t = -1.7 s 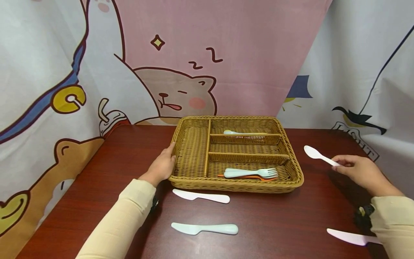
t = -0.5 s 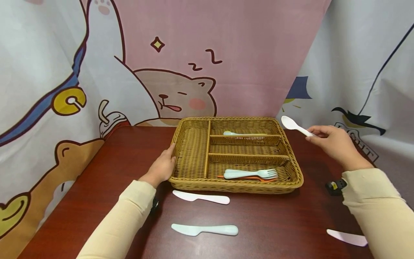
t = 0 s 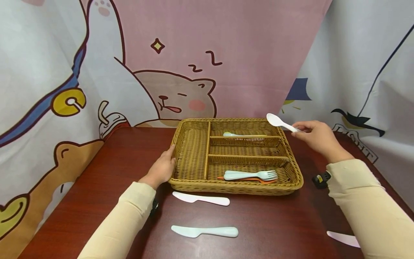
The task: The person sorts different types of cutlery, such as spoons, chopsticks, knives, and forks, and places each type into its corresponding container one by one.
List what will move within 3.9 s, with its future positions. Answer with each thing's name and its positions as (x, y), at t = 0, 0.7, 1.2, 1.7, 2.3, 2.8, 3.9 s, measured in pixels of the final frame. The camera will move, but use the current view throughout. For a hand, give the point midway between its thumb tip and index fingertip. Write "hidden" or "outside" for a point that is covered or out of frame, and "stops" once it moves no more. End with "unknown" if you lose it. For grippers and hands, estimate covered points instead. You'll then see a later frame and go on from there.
white plastic spoon: (283, 124) (264, 121) (250, 124) (242, 127) (240, 131) hidden hidden
right hand: (297, 131) (278, 126) (265, 127) (257, 130) (255, 133) (255, 133) (251, 128)

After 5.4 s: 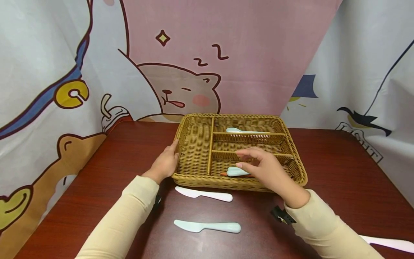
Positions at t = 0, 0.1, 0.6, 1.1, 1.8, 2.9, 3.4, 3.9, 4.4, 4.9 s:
mint green plastic knife: (207, 226) (207, 226) (207, 226) (207, 226) (207, 226) (207, 226) (207, 226) (202, 215) (191, 194) (185, 173)
right hand: (240, 160) (238, 165) (225, 186) (219, 204) (218, 221) (223, 229) (224, 230) (219, 221) (208, 203) (199, 185)

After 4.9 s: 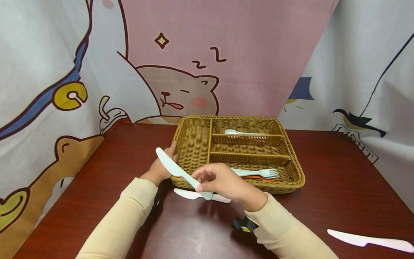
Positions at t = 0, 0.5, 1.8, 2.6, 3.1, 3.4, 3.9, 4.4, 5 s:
mint green plastic knife: (184, 174) (179, 150) (181, 137) (184, 143) (184, 147) (184, 149) (186, 151) stops
right hand: (198, 186) (191, 165) (184, 145) (186, 148) (187, 151) (187, 154) (187, 155) (187, 149) (184, 148)

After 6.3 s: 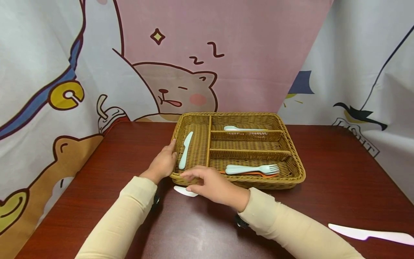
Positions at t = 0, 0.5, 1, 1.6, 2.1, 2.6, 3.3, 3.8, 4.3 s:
white plastic knife: (188, 192) (188, 192) (204, 194) (205, 194) (207, 198) (205, 199) (202, 197) (198, 189) (194, 171)
right hand: (187, 183) (198, 192) (207, 197) (212, 198) (215, 198) (216, 201) (211, 200) (207, 195) (199, 181)

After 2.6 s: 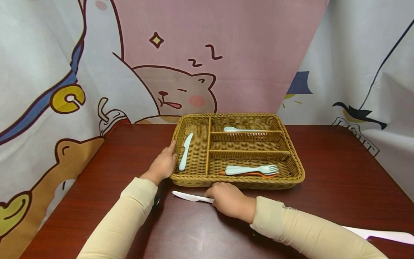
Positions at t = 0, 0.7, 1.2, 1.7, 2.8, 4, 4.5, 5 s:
white plastic knife: (202, 199) (198, 196) (194, 188) (190, 171) (185, 143) (184, 144) (184, 147) (180, 153)
right hand: (216, 201) (211, 201) (206, 196) (199, 182) (189, 150) (185, 148) (186, 151) (186, 154)

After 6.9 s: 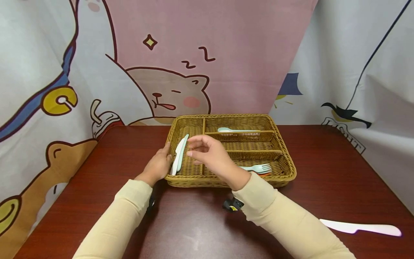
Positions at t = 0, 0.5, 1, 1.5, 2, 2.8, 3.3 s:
right hand: (191, 148) (213, 151) (230, 163) (256, 169) (291, 170) (332, 183) (353, 201)

